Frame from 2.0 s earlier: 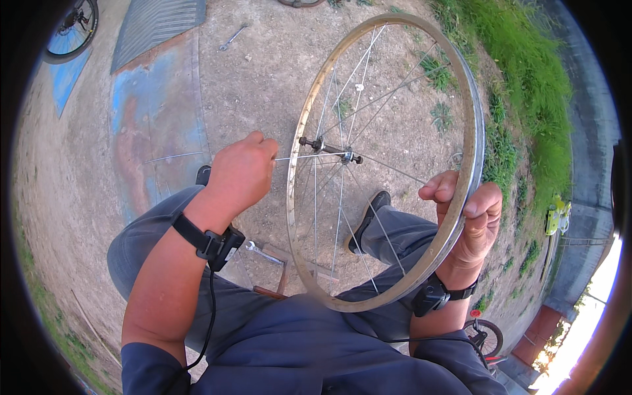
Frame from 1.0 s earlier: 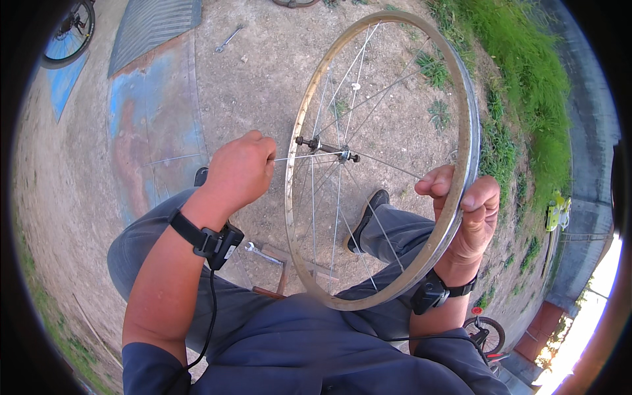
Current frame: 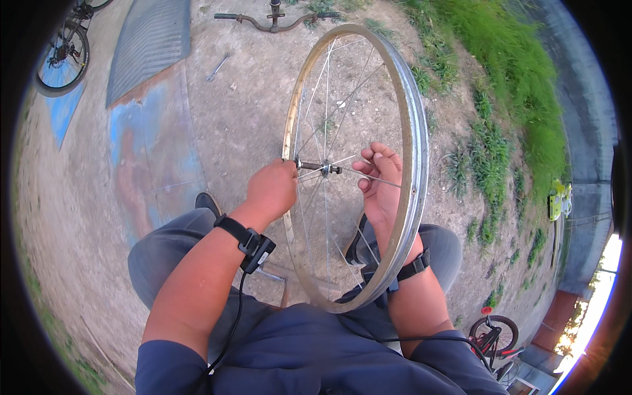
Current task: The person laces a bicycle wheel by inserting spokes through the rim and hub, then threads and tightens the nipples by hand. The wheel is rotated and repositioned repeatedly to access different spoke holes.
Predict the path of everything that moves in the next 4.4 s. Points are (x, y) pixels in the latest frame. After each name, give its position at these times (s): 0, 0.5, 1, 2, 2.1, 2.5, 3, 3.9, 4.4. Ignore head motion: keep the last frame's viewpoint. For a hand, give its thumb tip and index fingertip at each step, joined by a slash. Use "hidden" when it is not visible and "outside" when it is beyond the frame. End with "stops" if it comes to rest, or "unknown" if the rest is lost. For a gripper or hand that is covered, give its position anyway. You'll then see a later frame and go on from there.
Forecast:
silver spoked bicycle wheel: (342, 169) (334, 168) (330, 165) (276, 190) (271, 191) (265, 195) (271, 194) (283, 198) (287, 192)
thin metal spoke: (323, 169) (319, 168) hidden hidden hidden (359, 130) (331, 154) (319, 147) (321, 144)
left hand: (293, 181)/(290, 179) (290, 181)/(286, 179) (311, 147)/(301, 146) (242, 90)/(273, 98) (232, 97)/(265, 103) (188, 119)/(229, 112) (240, 174)/(267, 158) (250, 229)/(282, 199) (270, 307)/(263, 271)
right hand: (391, 155)/(375, 143) (336, 160)/(336, 165) (330, 156)/(334, 163) (377, 117)/(377, 123) (378, 115)/(378, 122) (388, 107)/(391, 120) (344, 149)/(350, 151) (326, 126)/(333, 127) (324, 125)/(331, 125)

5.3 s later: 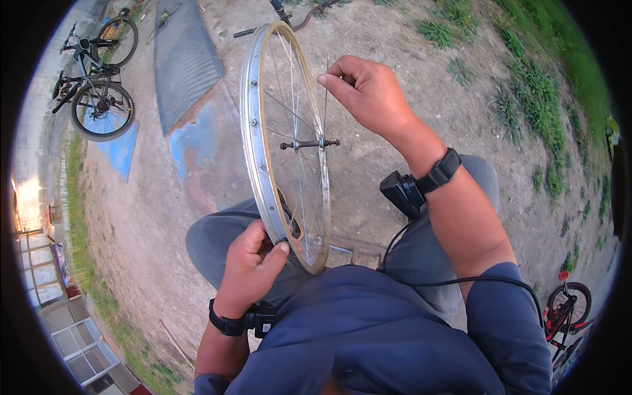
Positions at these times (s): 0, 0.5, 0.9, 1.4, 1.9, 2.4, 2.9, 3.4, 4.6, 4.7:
silver spoked bicycle wheel: (291, 146) (290, 147) (290, 143) (307, 135) (299, 136) (306, 129) (306, 127) (307, 135) (310, 130) (311, 129)
thin metal spoke: (326, 103) (326, 101) (325, 98) (329, 98) (331, 96) (336, 98) (336, 97) (336, 103) (342, 99) (341, 99)
left hand: (283, 245)/(286, 228) (283, 245)/(287, 228) (274, 224)/(279, 201) (305, 172)/(306, 146) (267, 153)/(279, 152) (272, 183)/(286, 176) (275, 153)/(284, 155) (273, 147)/(281, 163) (279, 153)/(287, 161) (279, 158)/(288, 165)
right hand: (322, 78)/(332, 81) (322, 78)/(333, 80) (321, 80)/(332, 82) (324, 80)/(334, 83) (326, 77)/(336, 80) (331, 84)/(340, 86) (330, 85)/(340, 88) (329, 87)/(340, 90) (334, 84)/(343, 86) (334, 83)/(343, 86)

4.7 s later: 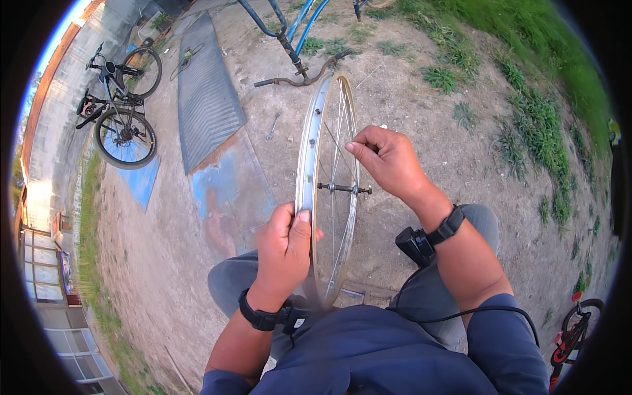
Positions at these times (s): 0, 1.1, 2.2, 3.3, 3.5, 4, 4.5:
thin metal spoke: (354, 160) (352, 166) (348, 171) (345, 161) (342, 161) (340, 166) (334, 171)
left hand: (302, 212)/(309, 217) (296, 201)/(311, 216) (299, 201)/(290, 179) (306, 213)/(296, 175) (313, 217)/(302, 176) (318, 225)/(309, 184) (308, 226)/(297, 187)
right hand: (348, 147)/(356, 148) (347, 155)/(355, 154) (343, 158)/(350, 158) (333, 142)/(339, 143) (331, 143)/(336, 144) (329, 147)/(335, 146) (321, 149)/(328, 150)

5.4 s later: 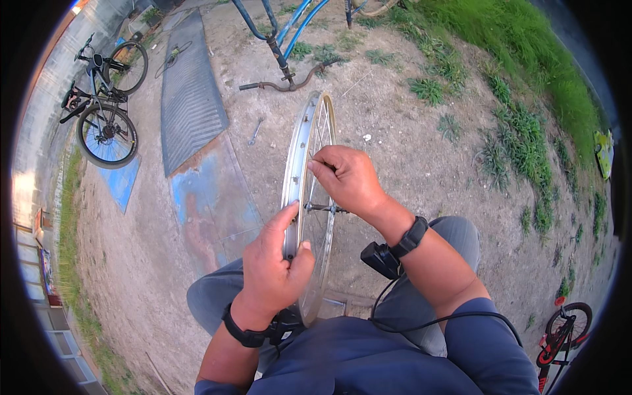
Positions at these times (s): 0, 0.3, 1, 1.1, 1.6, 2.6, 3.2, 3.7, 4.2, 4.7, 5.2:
silver spoked bicycle wheel: (311, 207) (309, 207) (311, 208) (310, 208) (309, 208) (319, 194) (323, 190) (332, 186) stops
left hand: (303, 246)/(292, 206) (303, 246)/(291, 205) (305, 245)/(295, 205) (304, 245)/(294, 205) (306, 245)/(295, 206) (343, 266)/(319, 218) (313, 205)/(318, 196) (336, 182)/(346, 185) (352, 197)/(355, 191) (354, 192)/(342, 184) (351, 190)/(339, 184)
right hand: (311, 165)/(319, 167) (311, 167)/(317, 167) (315, 168)/(318, 168) (314, 168)/(318, 168) (313, 167)/(318, 169) (320, 169)/(325, 169) (326, 176)/(330, 173) (337, 180)/(338, 178) (346, 181)/(345, 178) (344, 184)/(340, 176) (349, 182)/(343, 178)

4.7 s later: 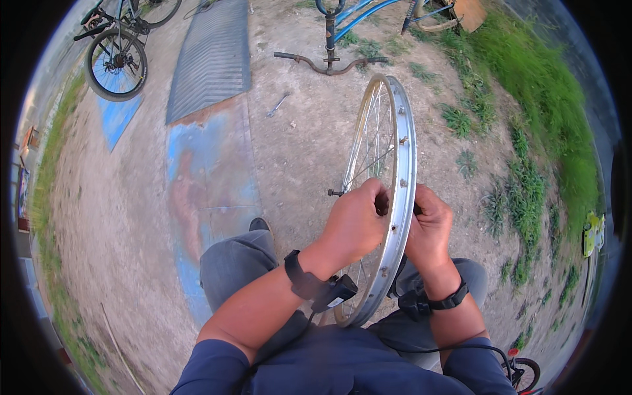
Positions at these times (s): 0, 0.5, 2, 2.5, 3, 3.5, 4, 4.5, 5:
silver spoked bicycle wheel: (379, 199) (377, 199) (361, 201) (366, 207) (365, 219) (367, 219) (373, 222) stops
left hand: (396, 212)/(384, 199) (397, 211)/(386, 199) (337, 176)/(334, 165) (347, 189)/(347, 180) (350, 193)/(350, 184) (355, 193)/(354, 185) (359, 193)/(359, 184) stops
right hand: (392, 202)/(391, 192) (396, 201)/(392, 195) (366, 191)/(371, 188) (362, 192)/(366, 189) (360, 196)/(364, 191) (360, 196)/(362, 190) (372, 203)/(369, 182) (362, 233)/(372, 179) (363, 229)/(370, 182)

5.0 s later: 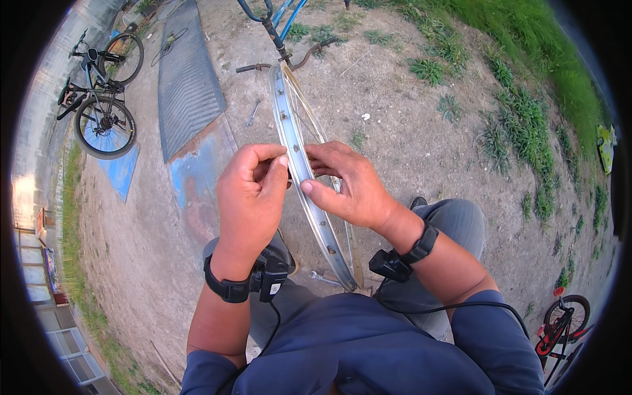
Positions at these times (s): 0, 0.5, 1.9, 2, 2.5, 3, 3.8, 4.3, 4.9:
left hand: (283, 159)/(283, 153) (284, 160)/(284, 155) (291, 143)/(285, 141) (293, 142)/(286, 140) (290, 141)/(282, 140) (287, 137)/(283, 139) (287, 139)/(282, 141) (288, 143)/(283, 141) (286, 146)/(280, 142)
right hand: (302, 189)/(304, 149) (302, 190)/(303, 146) (303, 181)/(308, 142) (302, 179)/(308, 141) (298, 180)/(306, 140) (295, 181)/(306, 135) unknown

